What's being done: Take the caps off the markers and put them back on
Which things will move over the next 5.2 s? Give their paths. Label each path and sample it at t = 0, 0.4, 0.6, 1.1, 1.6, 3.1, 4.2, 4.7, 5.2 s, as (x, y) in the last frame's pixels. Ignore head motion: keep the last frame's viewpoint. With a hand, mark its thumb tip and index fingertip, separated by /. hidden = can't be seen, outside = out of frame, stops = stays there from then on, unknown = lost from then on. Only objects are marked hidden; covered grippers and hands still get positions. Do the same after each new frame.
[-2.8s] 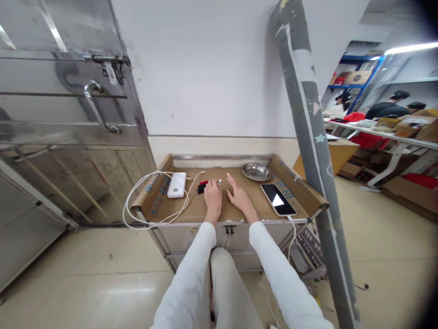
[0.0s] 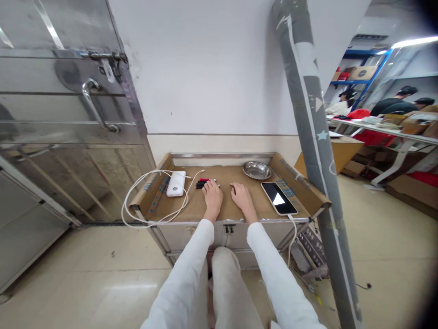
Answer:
black marker: (215, 186) (226, 184) stops
left hand: (217, 188)/(215, 185) (227, 187)/(229, 185) (228, 184)/(228, 183) (228, 182)/(228, 180) (226, 179)/(226, 178) (224, 183)/(226, 184) stops

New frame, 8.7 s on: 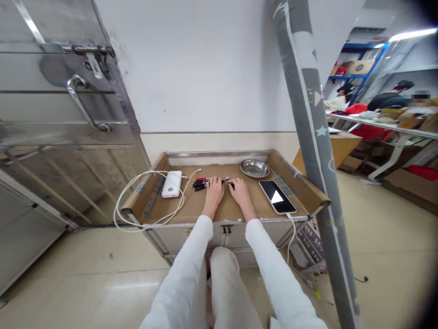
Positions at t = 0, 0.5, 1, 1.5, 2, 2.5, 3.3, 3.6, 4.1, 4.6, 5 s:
black marker: hidden hidden hidden hidden hidden hidden (207, 187) (224, 183) stops
left hand: (222, 185)/(221, 183) (225, 186)/(223, 185) (224, 184)/(224, 182) (223, 182)/(223, 180) (227, 187)/(230, 185) (226, 187)/(231, 181) (213, 187)/(213, 182) (223, 186)/(224, 182) (225, 185)/(222, 182) (226, 181)/(224, 178) (221, 179)/(221, 177)
right hand: (231, 185)/(228, 183) (235, 182)/(233, 181) (235, 182)/(233, 179) (230, 187)/(226, 171) (237, 183)/(234, 175) (233, 185)/(230, 185) (234, 186)/(232, 180) (230, 187)/(226, 182) stops

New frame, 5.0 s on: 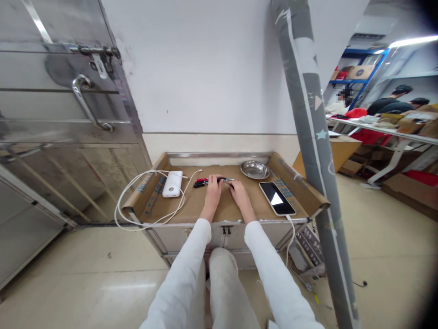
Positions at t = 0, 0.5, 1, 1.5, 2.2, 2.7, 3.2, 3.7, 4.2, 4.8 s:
left hand: (222, 180)/(222, 178) (224, 182)/(225, 181) (220, 186)/(224, 184) (224, 189)/(226, 189) (220, 184)/(220, 182) (229, 187)/(230, 185) (220, 181)/(220, 173) (221, 180)/(222, 174) (216, 178)/(216, 178) (215, 191)/(220, 189)
right hand: (231, 186)/(226, 183) (234, 184)/(231, 182) (231, 187)/(226, 183) (235, 187)/(230, 185) (236, 182)/(231, 176) (235, 180)/(234, 180) (235, 181)/(232, 180) (230, 185)/(229, 182) (234, 182)/(234, 180) (227, 187)/(225, 187)

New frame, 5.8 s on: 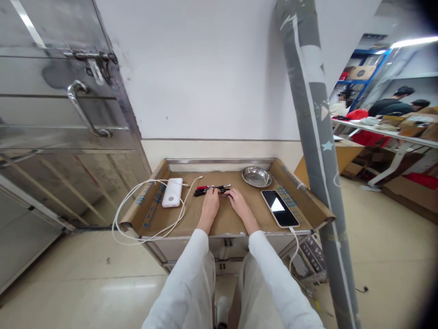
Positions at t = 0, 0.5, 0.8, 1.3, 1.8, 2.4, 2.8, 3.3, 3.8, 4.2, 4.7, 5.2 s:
black marker: (201, 194) (201, 194) (201, 194) (204, 194) (224, 189) (224, 194) (222, 200) (223, 191) stops
black marker: (203, 191) (203, 191) (203, 191) (203, 191) (203, 191) (203, 191) (203, 191) (203, 191) (203, 192) (218, 187) (217, 193) (225, 196)
left hand: (218, 195)/(222, 194) (219, 192)/(221, 194) (216, 191)/(219, 191) (203, 198)/(200, 195) (225, 193)/(225, 189) (221, 195)/(222, 194) (218, 200)/(221, 195) (218, 194)/(219, 192) (205, 193)/(204, 193) (220, 188)/(219, 182) (208, 188)/(208, 186) (218, 196)/(223, 195)

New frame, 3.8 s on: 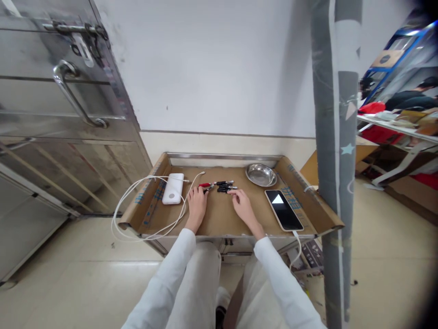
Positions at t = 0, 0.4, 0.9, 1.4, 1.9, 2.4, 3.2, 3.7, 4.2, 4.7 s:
black marker: (205, 190) (221, 188) (220, 193) (228, 197) (227, 194) stops
red marker: (207, 185) (207, 185) (207, 185) (207, 185) (207, 185) (209, 184) (225, 187) (229, 202) (227, 198) (229, 198)
left hand: (207, 192)/(205, 191) (223, 188)/(222, 182) (211, 188)/(210, 185) (220, 195)/(225, 194) (224, 200)/(225, 200) (209, 190)/(210, 182) (225, 187)/(222, 181) (224, 202)/(224, 200) (216, 205)/(221, 199) (221, 199)/(222, 199)
right hand: (232, 195)/(227, 193) (230, 191)/(229, 189) (234, 196)/(232, 192) (228, 200)/(224, 200) (234, 201)/(231, 201) (234, 201)/(231, 198) (233, 189)/(228, 187) (238, 195)/(235, 193) (233, 206)/(228, 197) (238, 200)/(236, 198)

